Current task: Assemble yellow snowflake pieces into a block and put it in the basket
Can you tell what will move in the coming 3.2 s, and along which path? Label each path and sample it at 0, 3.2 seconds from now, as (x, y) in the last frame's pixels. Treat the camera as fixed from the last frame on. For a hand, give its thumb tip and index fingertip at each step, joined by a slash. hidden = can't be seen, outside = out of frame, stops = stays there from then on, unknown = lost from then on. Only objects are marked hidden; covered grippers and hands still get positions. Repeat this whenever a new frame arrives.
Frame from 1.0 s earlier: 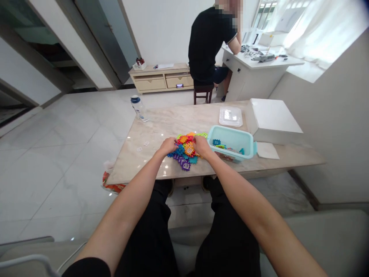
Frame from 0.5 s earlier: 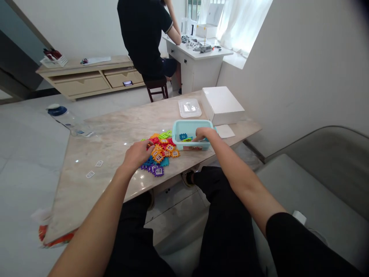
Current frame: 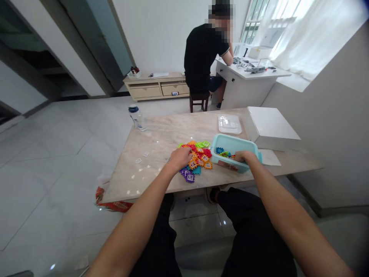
left hand: (192, 154)/(191, 154) (218, 151)/(214, 144)
right hand: (233, 166)/(235, 163) (236, 141)/(238, 148)

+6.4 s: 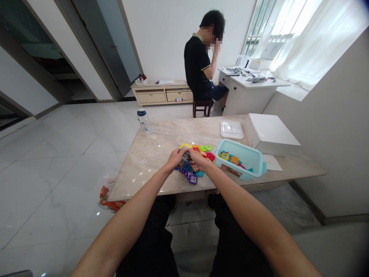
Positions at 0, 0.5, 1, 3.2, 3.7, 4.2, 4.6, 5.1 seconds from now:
right hand: (187, 150)/(184, 153) (194, 148)/(191, 153) (195, 151)/(194, 152) (192, 150)/(194, 150) (191, 147)/(192, 150) (192, 147)/(191, 148) (185, 148)/(189, 155) (191, 144)/(191, 149)

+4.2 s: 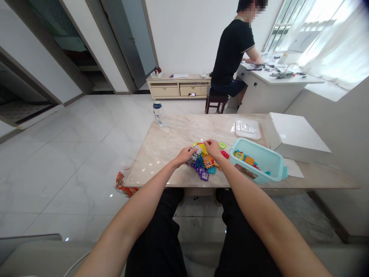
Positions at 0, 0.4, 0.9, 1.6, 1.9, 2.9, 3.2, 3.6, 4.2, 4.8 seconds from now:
bunch of gray snowflake pieces: (195, 154) (197, 153) (198, 154) (197, 153) (197, 153) (196, 151) (198, 149) (200, 147) (199, 152) (203, 151)
left hand: (199, 149)/(197, 153) (199, 148)/(198, 153) (202, 147)/(200, 152) (201, 147)/(198, 153) (200, 148)/(198, 152) (197, 144)/(196, 148) (198, 141)/(197, 148) (198, 138)/(200, 147) (199, 140)/(203, 146) (205, 143)/(206, 145)
right hand: (205, 142)/(204, 144) (199, 143)/(202, 150) (205, 140)/(204, 145) (201, 143)/(203, 149) (209, 142)/(208, 144) (197, 151)/(197, 148) (195, 152)/(199, 147) (199, 148)/(202, 145) (199, 141)/(199, 143) (203, 142)/(201, 149)

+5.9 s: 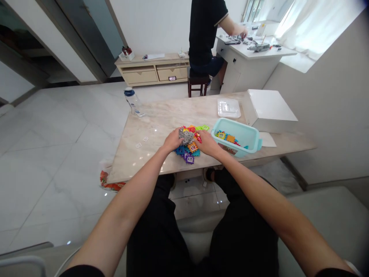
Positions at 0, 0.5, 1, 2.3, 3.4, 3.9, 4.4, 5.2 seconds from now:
gray square frame piece: hidden (202, 192) hidden hidden hidden (193, 124) (193, 124) (188, 122)
small white window insert: hidden hidden (169, 132) hidden hidden (178, 127) (182, 125) (180, 125)
left hand: (183, 139)/(182, 130) (183, 148)/(182, 139) (172, 144)/(172, 136) (178, 136)/(178, 132) (177, 129)/(178, 132) (180, 127)/(179, 126) (186, 122)/(183, 124) (184, 123)/(183, 125)
right hand: (197, 140)/(195, 133) (208, 197)/(206, 195) (202, 199)/(203, 193) unknown

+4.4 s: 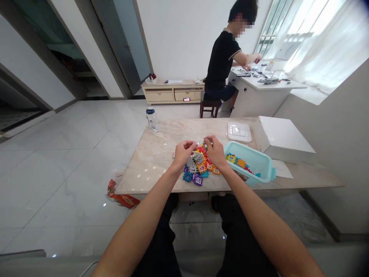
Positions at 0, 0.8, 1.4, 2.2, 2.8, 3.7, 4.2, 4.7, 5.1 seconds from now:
gray square frame piece: (205, 145) (201, 142) (194, 144) (198, 143) (201, 145) (200, 152) (203, 153) (205, 150) (204, 148)
small white window insert: (195, 145) (193, 144) (192, 146) (193, 144) (196, 147) (196, 152) (195, 153) (196, 148) (199, 149)
left hand: (199, 143)/(197, 144) (198, 143)/(196, 144) (196, 143)/(193, 145) (195, 145)/(192, 146) (198, 146)/(195, 147) (201, 151)/(197, 149) (198, 152)/(192, 153) (198, 146)/(193, 147) (199, 148)/(194, 149)

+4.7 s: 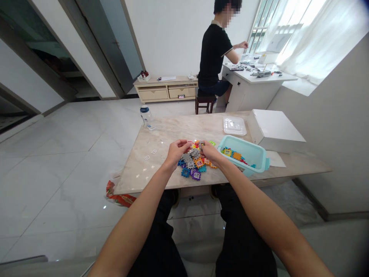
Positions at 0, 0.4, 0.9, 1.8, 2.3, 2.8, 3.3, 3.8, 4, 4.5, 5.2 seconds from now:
gray square frame piece: (201, 145) (200, 144) (192, 141) (193, 141) (194, 141) (190, 143) (190, 141) (188, 140) (188, 139) (190, 143) (191, 144)
left hand: (193, 143)/(189, 143) (194, 144)/(190, 145) (193, 145)/(189, 143) (194, 144)/(192, 144) (193, 144)/(190, 145) (195, 145)/(191, 147) (193, 142)/(191, 144) (188, 141)/(184, 140) (189, 143)/(183, 138) (193, 143)/(190, 142) (191, 146)/(189, 143)
right hand: (196, 147)/(198, 147) (194, 145)/(195, 146) (192, 146)/(192, 142) (191, 144)/(193, 144) (191, 143)/(192, 146) (190, 143)/(189, 149) (190, 142)/(191, 143) (195, 139)/(196, 140) (195, 139)/(196, 140) (193, 143)/(191, 142) (192, 144)/(192, 144)

